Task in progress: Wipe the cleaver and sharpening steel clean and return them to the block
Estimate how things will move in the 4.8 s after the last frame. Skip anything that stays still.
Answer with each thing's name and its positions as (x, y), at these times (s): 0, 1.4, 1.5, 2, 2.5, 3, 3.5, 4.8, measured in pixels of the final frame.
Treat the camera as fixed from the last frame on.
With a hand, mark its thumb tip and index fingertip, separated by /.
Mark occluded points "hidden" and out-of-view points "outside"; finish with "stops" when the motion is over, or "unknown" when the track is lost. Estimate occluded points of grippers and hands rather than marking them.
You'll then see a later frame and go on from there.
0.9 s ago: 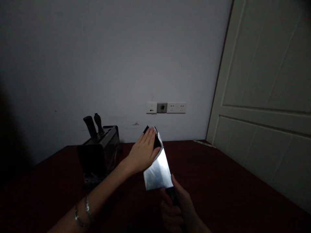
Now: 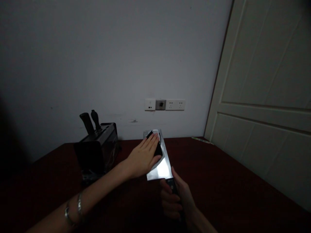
steel cleaver with black handle: (160, 167) (162, 171) (163, 171) (159, 166) (159, 165) (158, 166) (158, 166) (155, 170)
black cloth with white edge: (155, 144) (161, 144) (162, 147) (164, 151) (164, 152) (163, 152) (163, 151) (154, 139)
left hand: (161, 159)/(162, 141) (167, 160)/(166, 140) (168, 162)/(167, 141) (170, 163)/(169, 143) (170, 166)/(170, 146) (168, 167)/(170, 147) (168, 166)/(169, 146) (160, 151)/(160, 135)
right hand: (171, 169)/(171, 190) (170, 170)/(167, 192) (170, 170)/(167, 193) (170, 171)/(168, 193) (170, 171)/(168, 192) (169, 170)/(167, 193) stops

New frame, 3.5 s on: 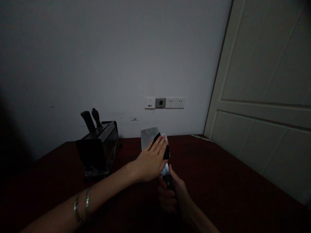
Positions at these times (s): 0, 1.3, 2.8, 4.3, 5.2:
black cloth with white edge: (162, 147) (154, 136) (158, 151) (151, 148) (152, 149)
left hand: (168, 161)/(169, 143) (160, 148)/(160, 132) (161, 163)/(164, 143) (153, 165)/(158, 144) (152, 166)/(159, 146)

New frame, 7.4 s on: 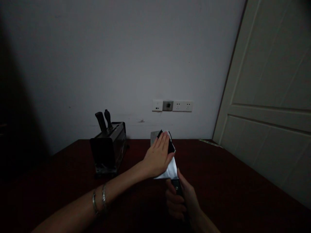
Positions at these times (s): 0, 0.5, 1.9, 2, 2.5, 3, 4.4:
steel cleaver with black handle: (168, 168) (168, 167) (165, 167) (164, 167) (167, 161) (164, 164) (170, 157)
black cloth with white edge: (167, 142) (162, 142) (165, 140) (165, 138) (174, 152) (164, 135) hidden
left hand: (172, 151)/(168, 135) (168, 150)/(162, 134) (171, 150)/(168, 136) (170, 146)/(166, 132) (179, 167)/(180, 148) (167, 139)/(166, 132) unknown
right hand: (176, 171)/(175, 191) (174, 172)/(173, 193) (175, 171)/(174, 192) (174, 172)/(173, 192) (178, 169)/(179, 189) (176, 172)/(177, 192) (181, 164)/(179, 183)

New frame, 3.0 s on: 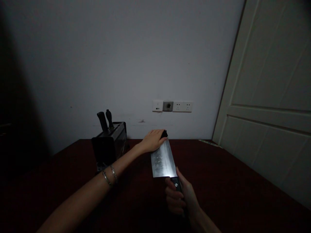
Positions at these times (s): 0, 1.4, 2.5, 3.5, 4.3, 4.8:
steel cleaver with black handle: (163, 162) (169, 156) (165, 145) (159, 144) (157, 143) (152, 141)
black cloth with white edge: (164, 135) hidden (142, 186) stops
right hand: (175, 170)/(176, 188) (180, 162)/(178, 180) (170, 152)/(163, 165) (161, 154)/(151, 162) (171, 158)/(164, 170) (155, 170)/(155, 161)

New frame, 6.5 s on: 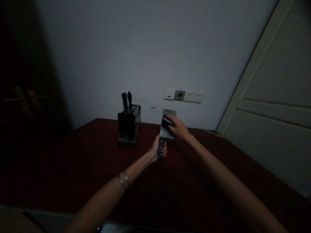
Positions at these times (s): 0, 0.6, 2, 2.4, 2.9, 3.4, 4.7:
black cloth with white edge: (168, 124) (170, 116) (172, 114) (170, 123) (171, 118) (176, 108) (181, 105)
right hand: (169, 124)/(166, 116) (174, 120)/(167, 111) (169, 118)/(165, 113) (164, 133)/(160, 125) (164, 126)/(161, 120) (169, 116)/(166, 111) (172, 113)/(170, 108)

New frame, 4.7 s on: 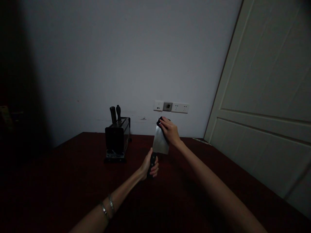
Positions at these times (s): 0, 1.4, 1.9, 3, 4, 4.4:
steel cleaver with black handle: (161, 142) (159, 139) (159, 137) (158, 137) (160, 136) (158, 133)
black cloth with white edge: (161, 123) (161, 131) (165, 120) (158, 131) (157, 131) (153, 138)
right hand: (160, 126)/(157, 121) (161, 135)/(157, 130) (164, 121)/(161, 116) (156, 136)/(152, 132) (156, 137)/(151, 133) (154, 142)/(149, 138)

